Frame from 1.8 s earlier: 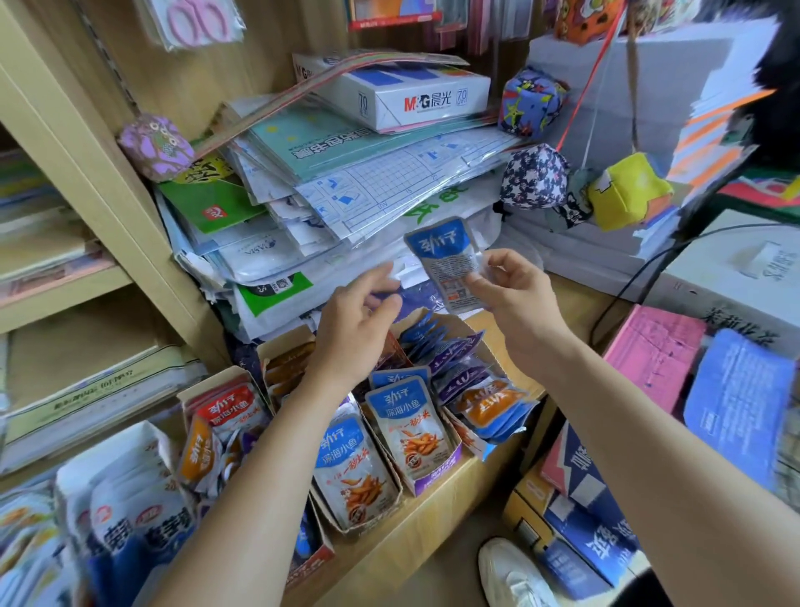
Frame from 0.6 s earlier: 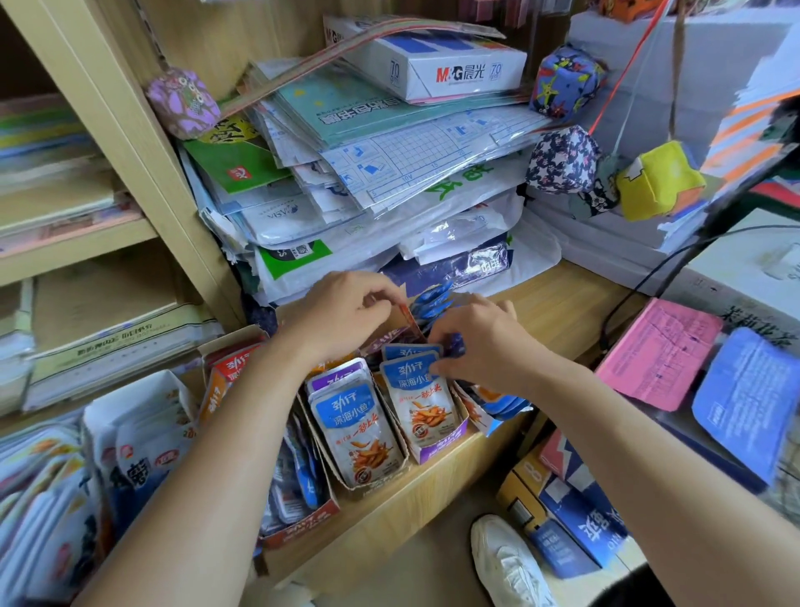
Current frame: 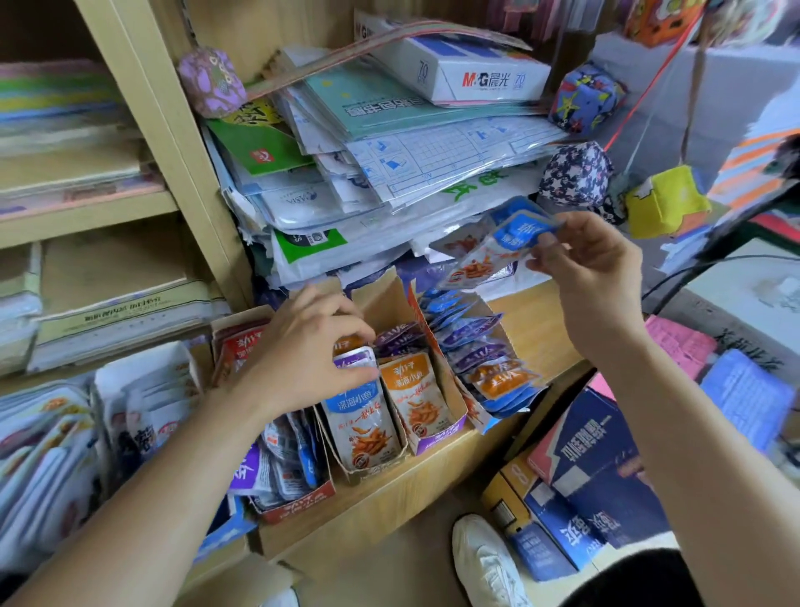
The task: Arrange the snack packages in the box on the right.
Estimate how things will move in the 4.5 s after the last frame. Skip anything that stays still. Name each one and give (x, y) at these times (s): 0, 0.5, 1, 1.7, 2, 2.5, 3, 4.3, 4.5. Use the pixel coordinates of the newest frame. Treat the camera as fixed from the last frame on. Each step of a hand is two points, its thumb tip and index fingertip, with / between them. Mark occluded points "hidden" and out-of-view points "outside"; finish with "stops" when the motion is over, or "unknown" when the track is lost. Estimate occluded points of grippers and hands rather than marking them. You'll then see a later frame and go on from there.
blue-topped snack packet: (481, 228) (471, 274) (446, 282) (429, 279) stops
blue-topped snack packets: (498, 250) (481, 284) (471, 296) (449, 305) (441, 303) (441, 303) (441, 303) hidden hidden
purple-topped snack packet: (469, 330) (469, 330) (469, 330) (469, 330) (469, 330) (469, 330) (472, 355) (478, 300) (467, 298)
left hand: (382, 368)/(377, 338) (409, 333)/(392, 317) (377, 309)/(377, 296) (374, 316)/(368, 292) (366, 320)/(375, 305) (351, 395)/(353, 359) (342, 403)/(334, 401) (338, 422)/(343, 411) (342, 421)/(349, 409)
right hand: (540, 237)/(545, 225) (520, 264)/(513, 260) (508, 285)/(496, 283) (465, 291)/(452, 269) (468, 298)/(467, 259) (384, 387)/(375, 354) (447, 364)/(438, 348) (536, 271)/(534, 275) (523, 272)/(525, 275)

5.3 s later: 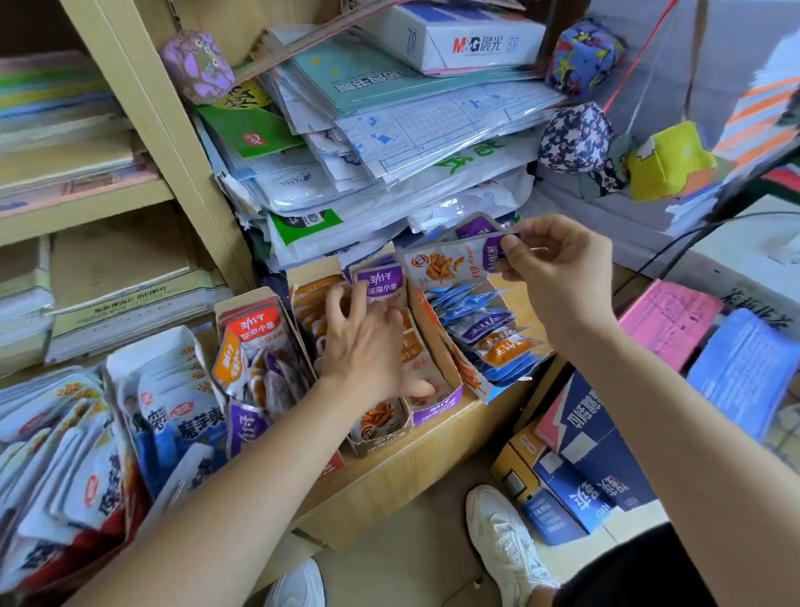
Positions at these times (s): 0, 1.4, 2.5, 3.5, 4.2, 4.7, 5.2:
purple-topped snack packet: (458, 260) (550, 237) (540, 258) (448, 314) (376, 353) stops
orange-topped snack packets: (416, 360) (396, 297) (427, 357) (368, 272) (321, 303) (355, 312) (350, 313)
left hand: (438, 385)/(385, 329) (372, 283)/(373, 265) (417, 367)/(403, 349) (347, 263)/(335, 274) (301, 299)/(296, 299) (340, 303)/(341, 289) (330, 303)/(328, 281)
right hand: (510, 240)/(510, 238) (546, 216)/(552, 218) (534, 226)/(542, 228) (462, 275)/(455, 273) (451, 279)/(437, 256) (487, 341)/(478, 324) (476, 342)/(463, 316)

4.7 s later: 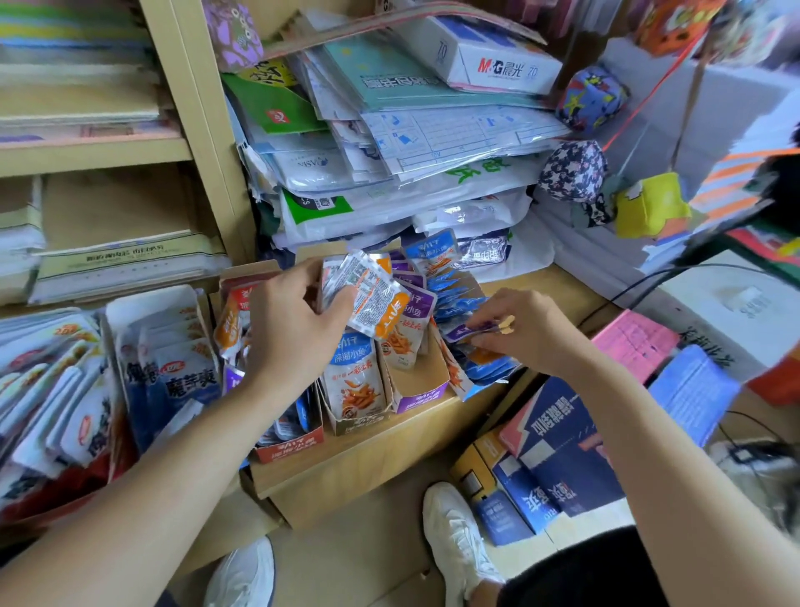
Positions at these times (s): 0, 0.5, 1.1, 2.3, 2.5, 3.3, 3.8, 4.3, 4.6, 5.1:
orange-topped snack packets: (366, 294) (359, 295) (355, 295) (406, 266) (444, 252) (442, 261) (381, 284) (372, 289) (333, 313) (329, 316)
purple-topped snack packet: (472, 330) (465, 326) (474, 291) (420, 339) (420, 339) (420, 339) (420, 339) (420, 339) hidden hidden
blue-topped snack packet: (352, 378) (352, 378) (352, 378) (352, 378) (352, 374) (363, 413) (367, 433) (364, 445) (365, 438) (365, 438)
purple-topped snack packets: (343, 321) (343, 321) (343, 321) (343, 321) (340, 321) (364, 398) (367, 411) stops
left hand: (350, 285)/(354, 272) (339, 284)/(340, 263) (335, 282)/(336, 263) (344, 276)/(363, 273) (339, 327)/(343, 304) (362, 428)/(354, 401) (356, 443)/(361, 415) (360, 464)/(375, 403) (355, 451)/(358, 411) (352, 446)/(354, 409)
right hand: (475, 341)/(468, 325) (465, 341)/(456, 316) (497, 281)/(496, 282) (437, 287)/(443, 270) (463, 268)/(474, 255) (457, 269)/(467, 256) (411, 290)/(412, 272) (407, 295)/(409, 275) (364, 322)/(373, 312) (369, 297)/(368, 279)

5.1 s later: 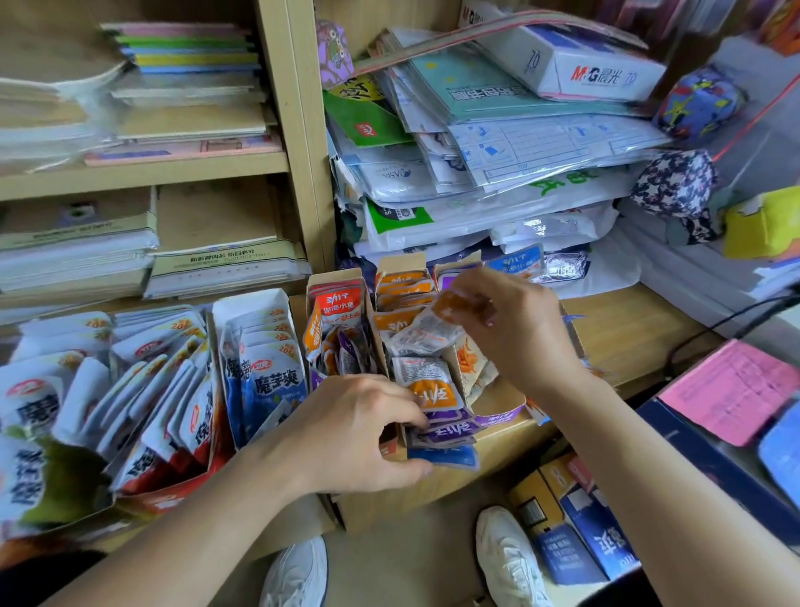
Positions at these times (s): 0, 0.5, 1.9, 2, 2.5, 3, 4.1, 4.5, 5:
orange-topped snack packets: (428, 329) (425, 354) stops
blue-topped snack packet: (442, 454) (453, 450) (504, 366) (542, 343) (524, 360) (626, 323) (549, 359) (606, 347) (633, 318)
purple-topped snack packets: (444, 431) (448, 429) (473, 343) (507, 314) (494, 333) (604, 280) (521, 328) (468, 276) (461, 303)
left hand: (438, 464)/(435, 424) (434, 410)/(436, 395) (397, 325)/(389, 324) (399, 324)/(390, 325) (404, 328)/(402, 326) (476, 347)/(476, 300) (521, 340)/(533, 314) (431, 267)/(436, 256) (456, 309)/(454, 301)
right hand: (454, 311)/(455, 292) (478, 370)/(467, 361) (547, 351)/(541, 349) (588, 333)/(579, 324) (556, 343)/(539, 324) (668, 317)/(669, 304) (592, 338)/(596, 329) (658, 321)/(664, 310) (690, 306)/(685, 300)

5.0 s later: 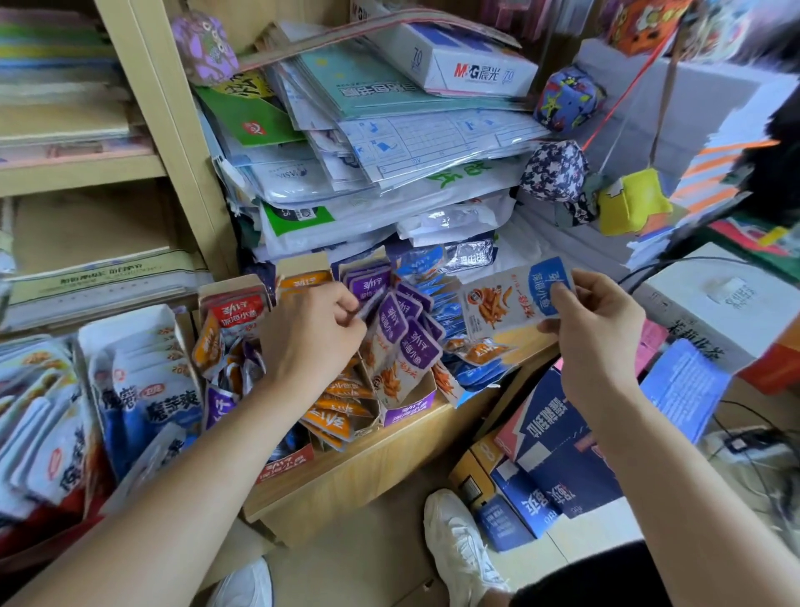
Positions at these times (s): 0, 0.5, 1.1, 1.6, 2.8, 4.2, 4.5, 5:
blue-topped snack packet: (515, 298) (503, 266) (473, 302) (477, 309) hidden hidden hidden hidden
orange-topped snack packet: (481, 352) (481, 352) (481, 352) (481, 352) (298, 283) (305, 343) hidden hidden
orange-topped snack packet: hidden hidden hidden hidden (444, 269) (310, 360) (295, 346) (295, 346)
purple-topped snack packet: (222, 403) (222, 403) (222, 403) (222, 403) (222, 403) (216, 419) (225, 423) (204, 394)
left hand: (358, 307)/(356, 299) (471, 374)/(472, 326) (392, 312)/(402, 308) (490, 372)/(473, 324) (274, 240)/(264, 249) (231, 442)/(244, 373) (236, 442)/(242, 401) (230, 386)/(226, 390)
right hand: (561, 282)/(556, 277) (545, 268)/(539, 260) (500, 317)/(491, 318) (509, 329)/(490, 309) (456, 268)/(453, 278) (292, 394)/(304, 353) (267, 456)/(274, 384) (296, 396)/(298, 398)

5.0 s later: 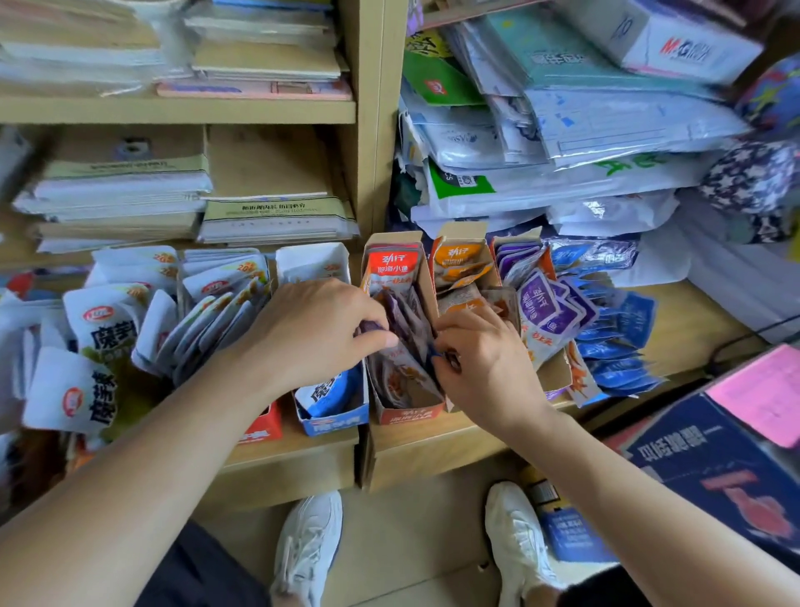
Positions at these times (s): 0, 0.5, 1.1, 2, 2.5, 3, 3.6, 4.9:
purple-topped snack packet: (371, 332) (415, 278) (547, 279) (546, 326) (542, 321) (553, 317) (533, 329) (533, 329)
blue-topped snack packet: (438, 357) (485, 246) (663, 240) (641, 308) (647, 302) (631, 297) (613, 291) (627, 322)
left hand: (402, 330)/(390, 333) (389, 248)/(381, 257) (521, 288)/(512, 298) (557, 362)/(571, 294) (555, 338)/(551, 301) (549, 344)/(554, 310) (542, 333)/(569, 297) (414, 356)/(421, 319)
right hand: (441, 355)/(442, 357) (528, 278)/(522, 275) (716, 269)/(709, 258) (682, 335)/(634, 289) (641, 317)/(654, 269) (598, 319)/(654, 235) (616, 328)/(631, 307) (444, 390)/(444, 356)

